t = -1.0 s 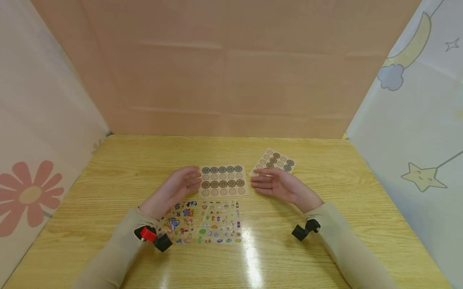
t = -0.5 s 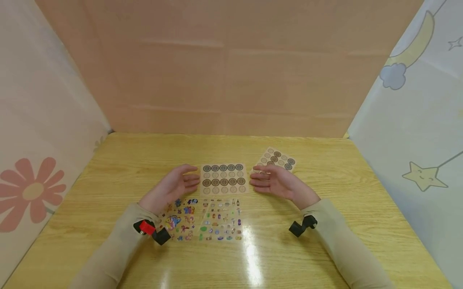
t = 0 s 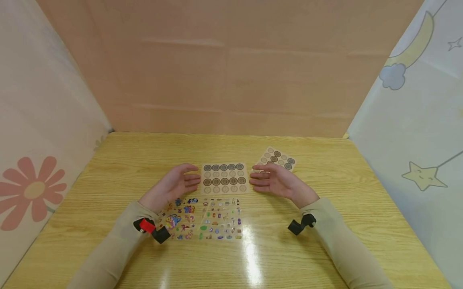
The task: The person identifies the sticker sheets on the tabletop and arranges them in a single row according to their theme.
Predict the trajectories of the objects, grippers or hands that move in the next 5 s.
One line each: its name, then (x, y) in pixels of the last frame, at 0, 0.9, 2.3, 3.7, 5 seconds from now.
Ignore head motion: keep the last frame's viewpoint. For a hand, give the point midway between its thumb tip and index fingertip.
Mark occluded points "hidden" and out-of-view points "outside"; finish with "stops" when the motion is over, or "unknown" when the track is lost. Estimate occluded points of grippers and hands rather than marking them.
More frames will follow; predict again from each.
kraft sheet of round stickers: (225, 178) (228, 168) (230, 168) (258, 200) (270, 212)
left hand: (198, 169) (203, 167) (211, 171) (244, 203) (257, 215)
right hand: (261, 168) (261, 167) (261, 168) (279, 186) (283, 194)

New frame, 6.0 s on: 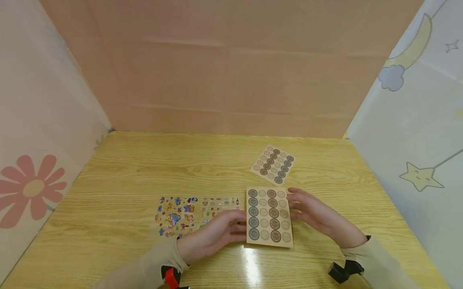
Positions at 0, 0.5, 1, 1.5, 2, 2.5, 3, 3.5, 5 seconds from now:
left hand: (255, 221) (252, 219) (250, 219) (249, 220) (248, 218) (247, 216) (244, 214) (243, 212) (255, 197)
right hand: (293, 195) (288, 197) (289, 198) (290, 198) (291, 198) (293, 198) (293, 198) (294, 198) (299, 180)

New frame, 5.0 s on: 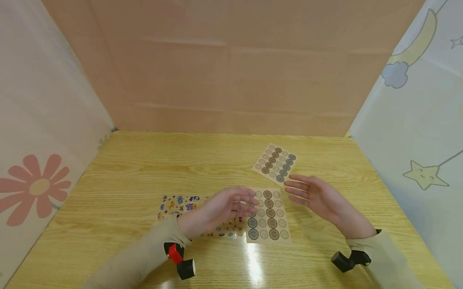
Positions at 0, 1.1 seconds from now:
left hand: (256, 196) (273, 166)
right hand: (300, 179) (307, 161)

